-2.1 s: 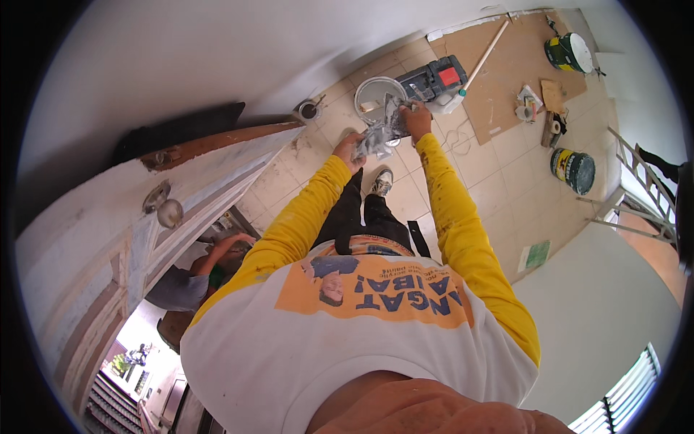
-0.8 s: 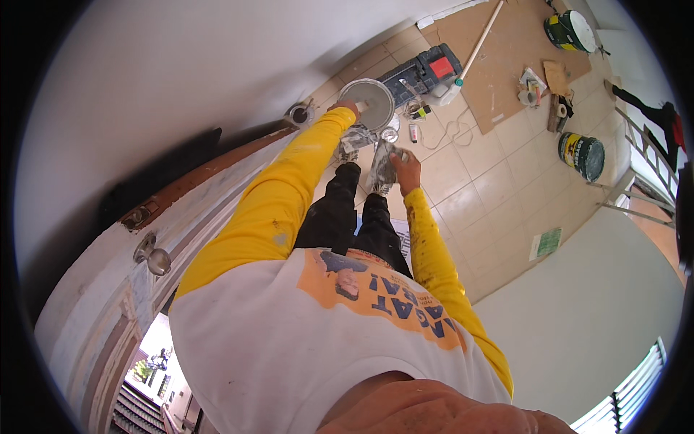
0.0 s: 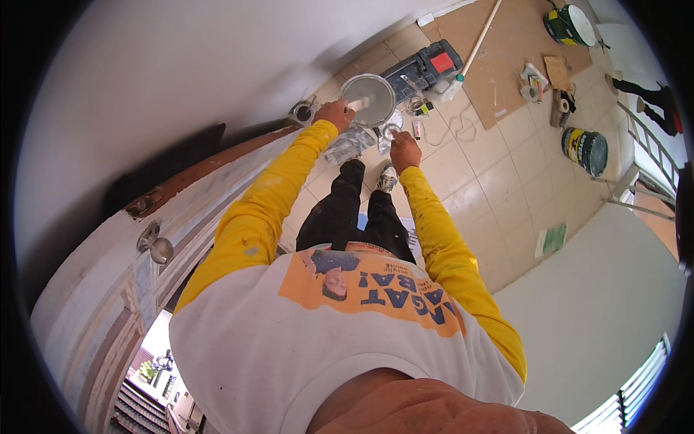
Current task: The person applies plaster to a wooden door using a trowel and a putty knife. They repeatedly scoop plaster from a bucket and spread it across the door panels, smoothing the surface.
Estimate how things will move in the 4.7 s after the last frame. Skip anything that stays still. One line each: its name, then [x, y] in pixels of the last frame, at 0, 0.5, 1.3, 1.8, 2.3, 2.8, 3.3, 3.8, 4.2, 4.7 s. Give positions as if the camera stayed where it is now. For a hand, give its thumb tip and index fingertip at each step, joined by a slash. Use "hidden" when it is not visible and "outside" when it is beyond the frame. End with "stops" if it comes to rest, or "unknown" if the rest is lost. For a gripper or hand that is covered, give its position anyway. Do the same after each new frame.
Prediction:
wide plaster-covered metal scraper: [349, 145] [346, 149] [353, 134] [345, 134] [322, 156] [347, 165] [347, 113] [350, 95] [300, 142] [281, 290]
dark metal putty blade: [387, 138] [391, 128] [388, 138] [389, 136] [390, 133] [381, 128] [391, 120] [387, 99] [422, 119] [427, 150]
flat wooden stirring stick: [357, 105] [357, 105] [360, 112] [362, 120] [356, 114] [361, 114] hidden hidden hidden [355, 133]
left hand: [352, 111]/[345, 106] [347, 114]/[341, 109] [361, 116]/[357, 114] [354, 115]/[356, 116] [333, 127]/[339, 118] [354, 126]/[347, 118] [338, 102]/[344, 101] [338, 81]/[349, 77] [272, 143]/[285, 126] [283, 306]/[272, 291]
right hand: [391, 142]/[394, 133] [395, 113]/[403, 104] [391, 125]/[395, 116] [397, 128]/[403, 122] [394, 122]/[400, 115] [386, 117]/[386, 110] [394, 124]/[392, 112] [400, 123]/[378, 108] [432, 124]/[425, 110] [436, 142]/[423, 136]

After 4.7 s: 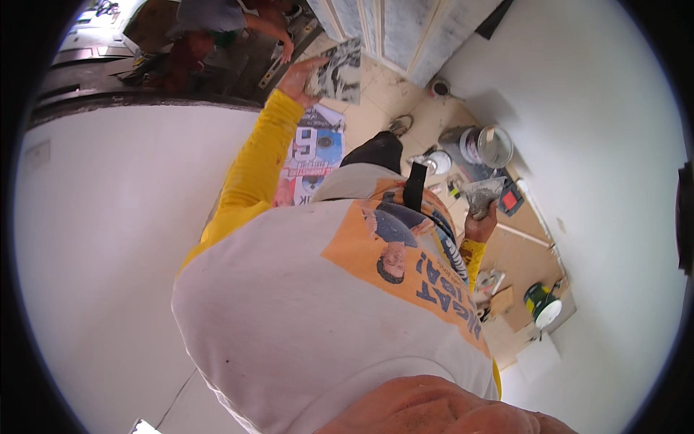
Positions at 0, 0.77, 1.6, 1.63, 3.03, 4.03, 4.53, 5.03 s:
wide plaster-covered metal scraper: [337, 72] [360, 7] outside outside hidden hidden hidden hidden
dark metal putty blade: [483, 195] [463, 93] [398, 17] [397, 14] outside hidden hidden hidden
left hand: [318, 74]/[329, 61] outside outside outside unknown
right hand: [494, 201]/[492, 191] [479, 103]/[471, 91] [416, 17]/[412, 7] [415, 13]/[411, 3] unknown

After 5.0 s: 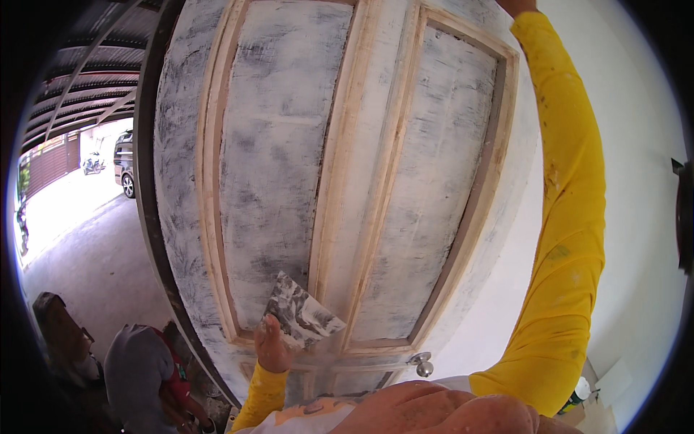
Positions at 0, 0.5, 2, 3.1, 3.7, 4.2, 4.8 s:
left hand: [285, 331]/[270, 316] [292, 323]/[288, 306] unknown
right hand: outside outside outside outside [529, 22]/[506, 8] outside [546, 31]/[527, 10]

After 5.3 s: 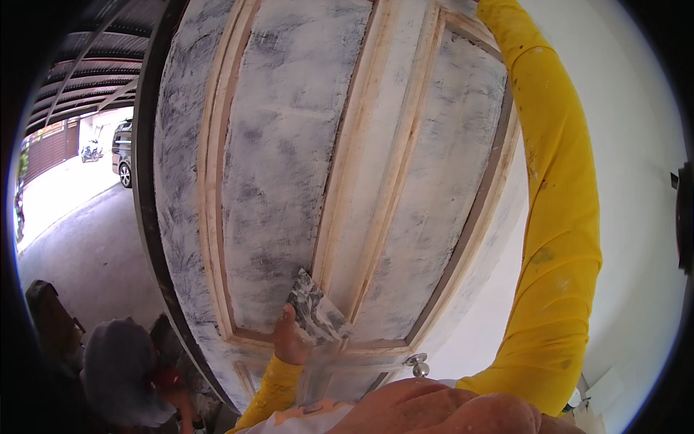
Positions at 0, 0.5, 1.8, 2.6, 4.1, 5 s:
dark metal putty blade: hidden hidden hidden [525, 41] hidden [561, 163]
left hand: [305, 322]/[292, 301] [297, 316]/[302, 300] [289, 311]/[298, 296] [281, 308]/[295, 293] [282, 308]/[295, 295] [274, 309]/[289, 290]
right hand: outside outside [508, 5]/outside [537, 41]/[513, 24] outside [560, 193]/[561, 177]

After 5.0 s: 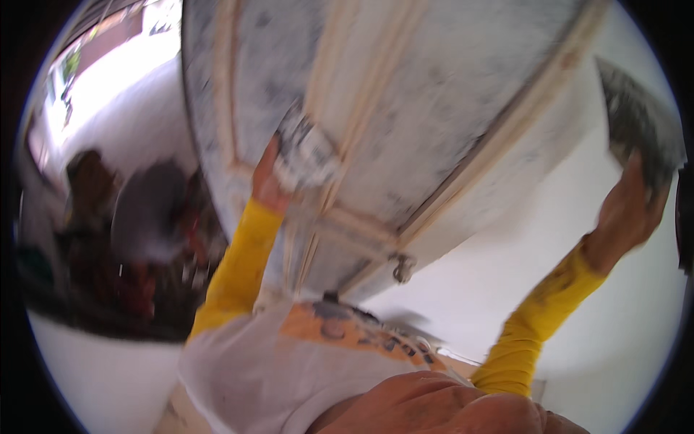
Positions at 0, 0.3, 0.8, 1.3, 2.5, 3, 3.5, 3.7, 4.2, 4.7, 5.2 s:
wide plaster-covered metal scraper: [307, 152] [287, 180] [189, 206] [212, 195] [261, 168] [266, 170] [280, 176] [289, 175] [312, 165] stops
dark metal putty blade: [638, 119] [367, 186] [264, 197] [252, 197] hidden hidden hidden hidden hidden hidden hidden
left hand: [271, 142]/[295, 130] [253, 168]/[276, 154] [162, 202]/[177, 183] [214, 204]/[216, 171] [226, 169]/[240, 154] [232, 170]/[244, 156] [249, 176]/[256, 164] [255, 175]/[265, 164] [276, 157]/[293, 145] [281, 150]/[301, 138] [277, 151]/[300, 139]
right hand: [627, 154]/[634, 138] [377, 212]/[368, 182] [294, 207]/[255, 193] [280, 177]/[250, 165] unknown

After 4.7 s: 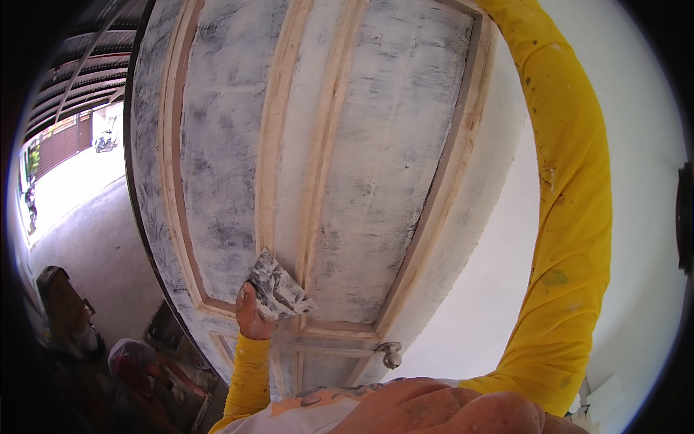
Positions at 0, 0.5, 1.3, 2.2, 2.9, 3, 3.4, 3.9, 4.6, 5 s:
dark metal putty blade: hidden hidden hidden [499, 6] outside outside outside outside [513, 5] [583, 154]
left hand: [244, 285]/[258, 269] [241, 286]/[258, 270] [257, 287]/[262, 271] [262, 298]/[262, 275] [271, 302]/[259, 280] [271, 302]/[259, 278] [260, 284]/[272, 270] [278, 298]/[259, 276] [257, 290]/[267, 277] [272, 296]/[268, 280]
right hand: outside [524, 7]/outside outside [510, 3]/outside outside outside [551, 11]/outside outside [545, 18]/outside [589, 177]/[593, 156]

